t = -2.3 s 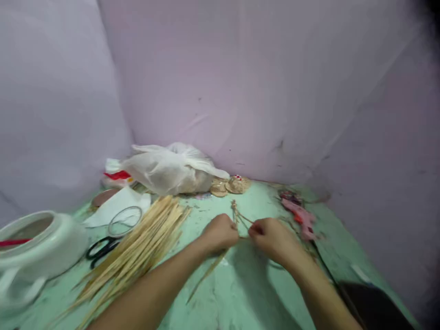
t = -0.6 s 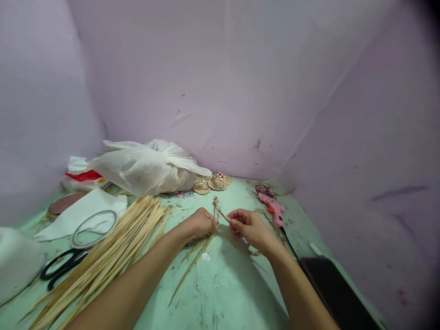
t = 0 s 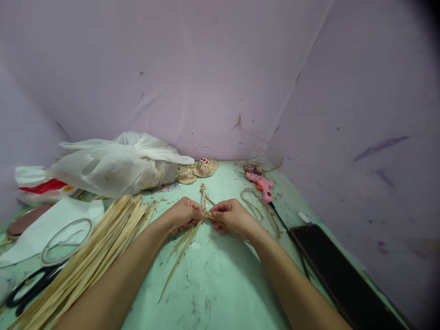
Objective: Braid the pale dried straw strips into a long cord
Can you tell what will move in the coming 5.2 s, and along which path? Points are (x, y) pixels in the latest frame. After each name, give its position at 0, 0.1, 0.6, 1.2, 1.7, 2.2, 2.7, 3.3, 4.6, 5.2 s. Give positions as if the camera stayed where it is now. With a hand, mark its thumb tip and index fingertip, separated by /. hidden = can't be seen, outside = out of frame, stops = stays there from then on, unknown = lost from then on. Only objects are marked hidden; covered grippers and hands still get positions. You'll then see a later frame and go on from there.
left hand: (206, 215)/(198, 219) (206, 216)/(198, 219) (206, 216)/(200, 220) (205, 219)/(200, 222) (198, 221)/(196, 227) (202, 215)/(201, 219) (201, 219)/(201, 221) (199, 220)/(200, 221) (202, 217)/(199, 224) (198, 221)/(198, 225)

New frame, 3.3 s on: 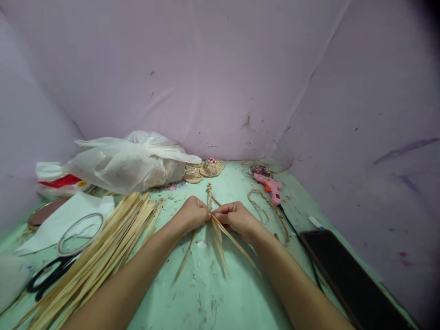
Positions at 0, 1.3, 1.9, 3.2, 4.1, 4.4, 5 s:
right hand: (215, 218)/(212, 220) (213, 217)/(215, 220) (213, 220)/(215, 221) (214, 223)/(214, 222) (216, 224)/(215, 226) (209, 236)/(206, 232) (209, 221)/(208, 224)

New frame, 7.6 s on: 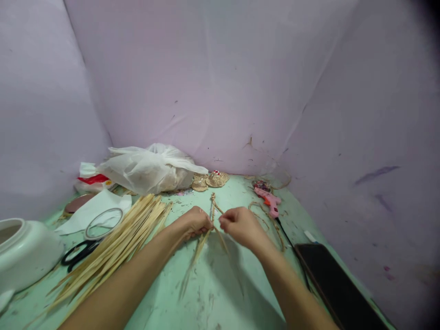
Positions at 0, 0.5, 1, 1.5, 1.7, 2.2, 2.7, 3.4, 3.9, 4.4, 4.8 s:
braided straw cord: (212, 221) (210, 217) (210, 215) (210, 216) (211, 216) (213, 216) (211, 216) (211, 211) (211, 214) stops
left hand: (212, 228)/(209, 228) (207, 228)/(207, 230) (221, 247)/(223, 242) (214, 227)/(213, 231) (211, 229)/(208, 232) (208, 228)/(208, 228) (210, 227)/(208, 229) (209, 238)/(209, 235) (209, 222)/(212, 225) (206, 231)/(206, 234) (208, 231)/(208, 231)
right hand: (221, 224)/(220, 228) (212, 228)/(214, 232) (213, 227)/(212, 228) (209, 225)/(211, 231) (214, 230)/(212, 233) (217, 236)/(214, 235) (221, 217)/(217, 220) (214, 231)/(212, 231) (211, 226)/(213, 230) (218, 232)/(212, 232) (212, 240)/(209, 240)

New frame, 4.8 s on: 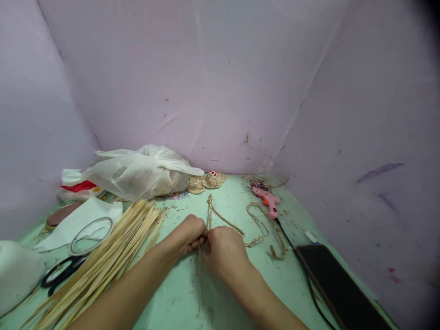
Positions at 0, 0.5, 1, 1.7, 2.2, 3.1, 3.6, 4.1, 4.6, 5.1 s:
braided straw cord: (209, 222) (208, 223) (206, 225) (207, 225) (208, 225) (207, 230) (206, 228) (206, 233) stops
pale straw strip: hidden hidden hidden hidden hidden hidden (154, 236) (146, 252) (154, 263) (175, 252)
left hand: (205, 238)/(205, 239) (206, 237)/(205, 240) (201, 241)/(201, 245) (207, 231)/(203, 238) (209, 240)/(206, 245) (207, 244)/(207, 243) (203, 247)/(204, 249) (155, 217)/(153, 217) (165, 235)/(166, 237) (173, 226)/(174, 225)
right hand: (209, 248)/(207, 248) (212, 231)/(210, 235) (210, 239)/(210, 243) (211, 237)/(211, 239) (211, 241)/(210, 243) (216, 240)/(215, 244) (209, 240)/(211, 246) stops

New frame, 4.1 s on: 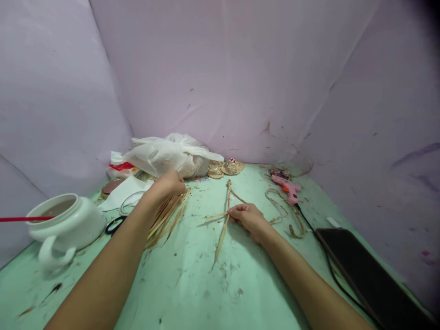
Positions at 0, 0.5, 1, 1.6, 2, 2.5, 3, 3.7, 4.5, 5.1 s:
pale straw strip: (177, 218) (184, 226) (201, 220) (220, 214) (223, 214) (197, 225) (193, 224) (203, 240) (247, 259) (254, 245)
left hand: (183, 191)/(181, 192) (193, 206)/(193, 208) (198, 201)/(198, 201) (216, 212)/(220, 214) (216, 214)/(220, 216) (221, 214)/(221, 215) (217, 216)/(218, 217) (230, 214)/(219, 216) (228, 217)/(226, 213) (235, 216)/(232, 215)

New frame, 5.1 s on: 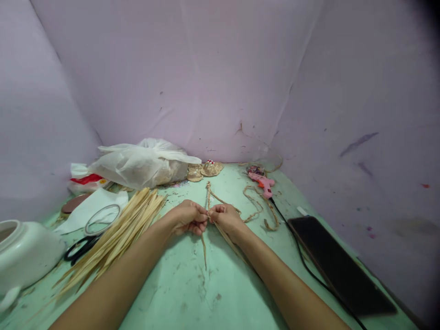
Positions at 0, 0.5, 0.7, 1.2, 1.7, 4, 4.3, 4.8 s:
right hand: (209, 215)/(210, 219) (211, 215)/(210, 219) (211, 215)/(211, 219) (216, 218)/(217, 223) (216, 223)/(214, 224) (211, 221)/(209, 219) (209, 219)/(208, 221) (217, 221)/(211, 224)

